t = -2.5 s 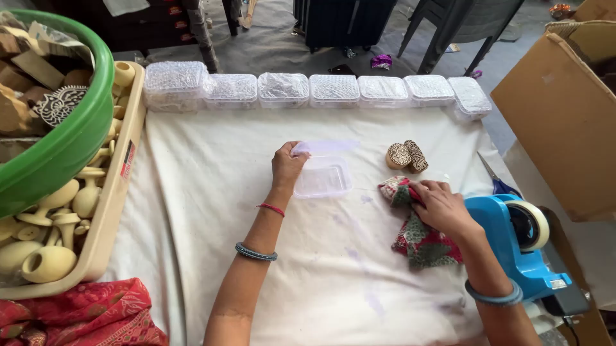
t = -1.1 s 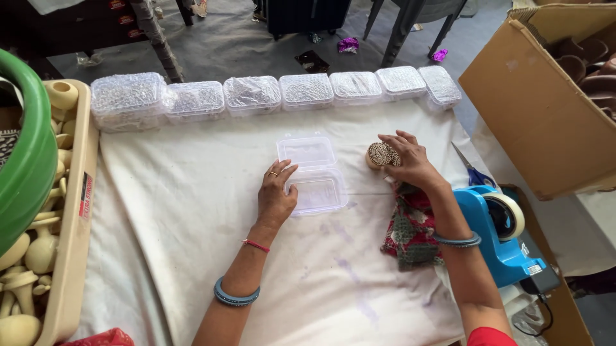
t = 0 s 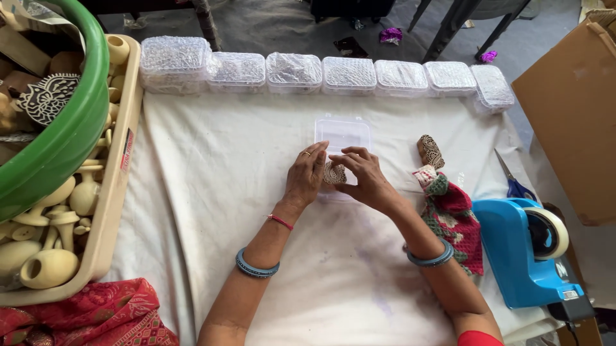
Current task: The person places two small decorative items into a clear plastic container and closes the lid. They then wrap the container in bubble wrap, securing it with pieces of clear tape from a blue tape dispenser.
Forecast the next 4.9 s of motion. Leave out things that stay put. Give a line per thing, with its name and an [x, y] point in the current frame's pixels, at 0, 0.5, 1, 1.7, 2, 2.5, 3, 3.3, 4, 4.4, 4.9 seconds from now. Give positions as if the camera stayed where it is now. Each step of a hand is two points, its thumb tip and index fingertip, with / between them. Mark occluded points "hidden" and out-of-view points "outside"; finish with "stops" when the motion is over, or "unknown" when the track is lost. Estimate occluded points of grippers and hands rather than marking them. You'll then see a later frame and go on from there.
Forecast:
oblong carved wooden stamp: [430, 152] [432, 151] [433, 151] [390, 153] [364, 171] [358, 173] [355, 170] [356, 175] stops
left hand: [323, 152]/[327, 142] [337, 157]/[335, 150] [337, 158]/[334, 150] [334, 156]/[334, 149] [333, 156]/[333, 150] [334, 156]/[334, 149] [333, 155]/[333, 149] [334, 155]/[334, 149] [324, 145]/[310, 121] [301, 135]/[319, 129] [316, 139]/[322, 154]
right hand: [332, 192]/[329, 157] [402, 151]/[409, 134] [424, 161]/[446, 144] [390, 163]/[401, 144] [360, 182]/[370, 170] [351, 182]/[356, 170] [336, 198]/[334, 176] [371, 184]/[371, 170] [379, 163]/[390, 139] [393, 154]/[393, 134] [401, 152]/[388, 154]

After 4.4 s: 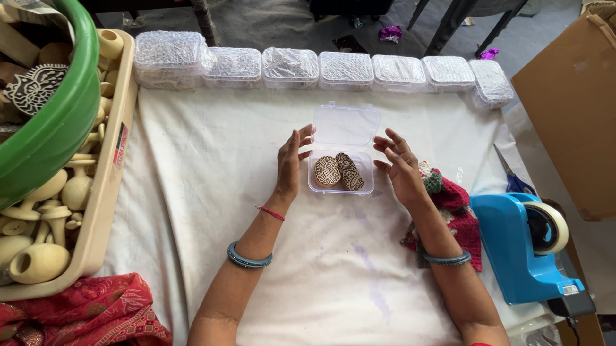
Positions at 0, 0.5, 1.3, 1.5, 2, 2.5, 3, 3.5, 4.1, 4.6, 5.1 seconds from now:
left hand: [294, 132]/[312, 126] [309, 137]/[316, 151] [329, 168]/[322, 165] [329, 169]/[322, 164] [333, 204]/[336, 163] [330, 204]/[333, 163] [328, 201]/[334, 164] [330, 205]/[333, 165] [324, 197]/[325, 154] stops
right hand: [387, 151]/[387, 131] [394, 148]/[382, 151] [370, 171]/[370, 155] [371, 169]/[370, 156] [374, 165]/[371, 153] [372, 164]/[369, 152] [372, 165]/[369, 154] [373, 166]/[370, 155] [369, 165]/[365, 150] stops

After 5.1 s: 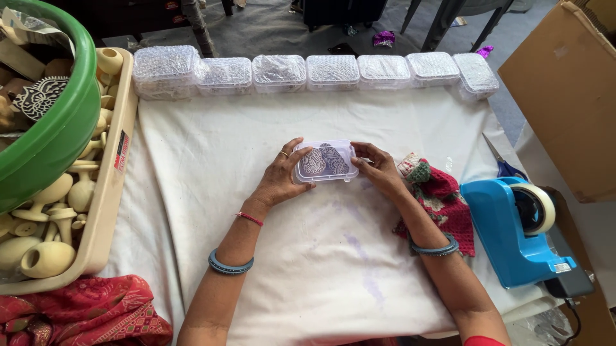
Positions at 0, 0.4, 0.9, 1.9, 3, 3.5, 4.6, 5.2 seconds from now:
oblong carved wooden stamp: [334, 160] [331, 158] [332, 159] [327, 157] [324, 150] stops
clear plastic wrap sheet: hidden hidden hidden [536, 331] [534, 299] [505, 293] [396, 237] [325, 204]
left hand: [313, 190]/[311, 149] [313, 184]/[309, 147] [314, 187]/[312, 147] [310, 187]/[309, 147] outside/[533, 286] [465, 261]/[479, 262] [358, 196]/[372, 195] [315, 169]/[319, 165]
right hand: [353, 159]/[351, 144] [362, 181]/[366, 160] [491, 315]/[491, 299] outside/[552, 332] [546, 295]/[545, 275] [521, 339]/[546, 314] [491, 285]/[494, 266] [343, 159]/[338, 155]

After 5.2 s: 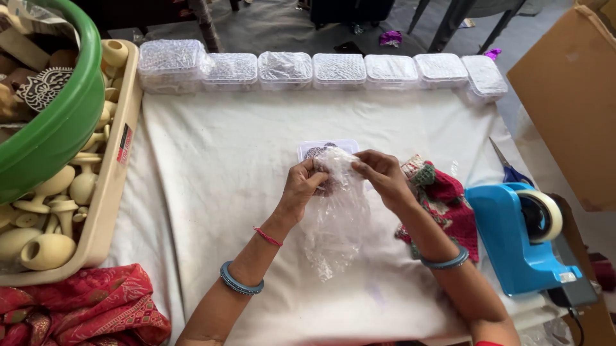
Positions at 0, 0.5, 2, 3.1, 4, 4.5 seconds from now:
clear plastic wrap sheet: [335, 210] [331, 201] [341, 209] [340, 199] [360, 196] [354, 205]
left hand: [326, 173]/[330, 169] [315, 170]/[315, 167] [350, 158]/[335, 167] [340, 151]/[335, 147] [342, 164]/[348, 154] [350, 169]/[339, 146]
right hand: [355, 164]/[349, 159] [370, 160]/[365, 155] [369, 154]/[365, 157] [369, 162]/[358, 142] [385, 147]/[380, 152] [374, 155]/[370, 157]

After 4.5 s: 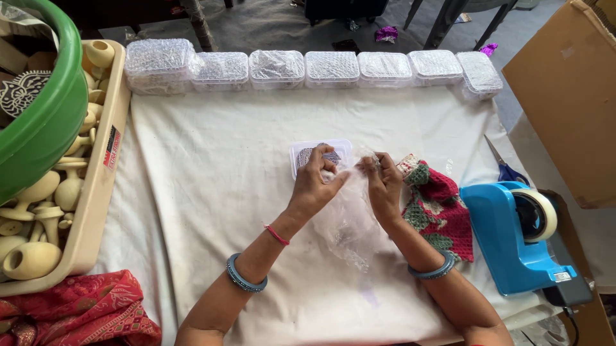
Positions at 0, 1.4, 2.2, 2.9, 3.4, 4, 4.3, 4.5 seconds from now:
clear plastic wrap sheet: [348, 210] [342, 213] [316, 189] [352, 205] [338, 211] [306, 188] [314, 200] [309, 195]
left hand: [343, 173]/[331, 149] [329, 162]/[331, 151] [277, 145]/[284, 136] [275, 137]/[277, 134] [329, 171]/[336, 160] [306, 147]/[300, 150] [305, 158]/[299, 160] [302, 154]/[296, 154]
right hand: [368, 158]/[363, 160] [351, 168]/[354, 157] [346, 170]/[358, 151] [371, 165]/[369, 157] [350, 172]/[352, 166] [359, 169]/[344, 159] [355, 180]/[346, 156] [331, 197]/[333, 161]

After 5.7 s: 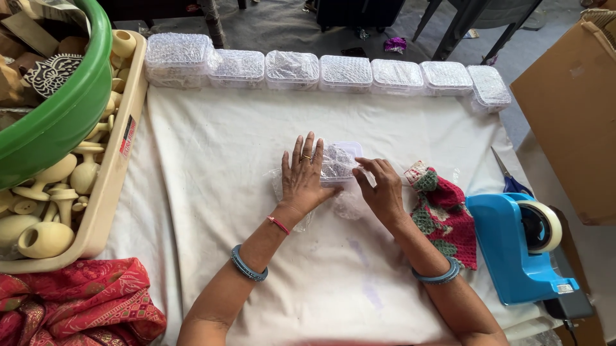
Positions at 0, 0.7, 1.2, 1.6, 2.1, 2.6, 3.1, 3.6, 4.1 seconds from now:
clear plastic wrap sheet: [332, 183] [337, 180] [336, 183] [335, 180] [346, 168] [347, 162] [346, 164] [338, 162] [336, 161]
left hand: [345, 191]/[319, 139] [338, 196]/[322, 138] [339, 195]/[318, 140] [331, 167]/[307, 137] [374, 212]/[362, 183] [357, 195]/[355, 198] [345, 192]/[342, 195] [341, 191]/[341, 192] [346, 182]/[350, 173]
right hand: [355, 170]/[358, 160] [377, 155]/[378, 152] [391, 181]/[377, 154] [373, 180]/[374, 176] [388, 156]/[386, 161] [390, 154]/[390, 160] [402, 156]/[410, 141] [370, 185]/[373, 180] [369, 195]/[374, 166]

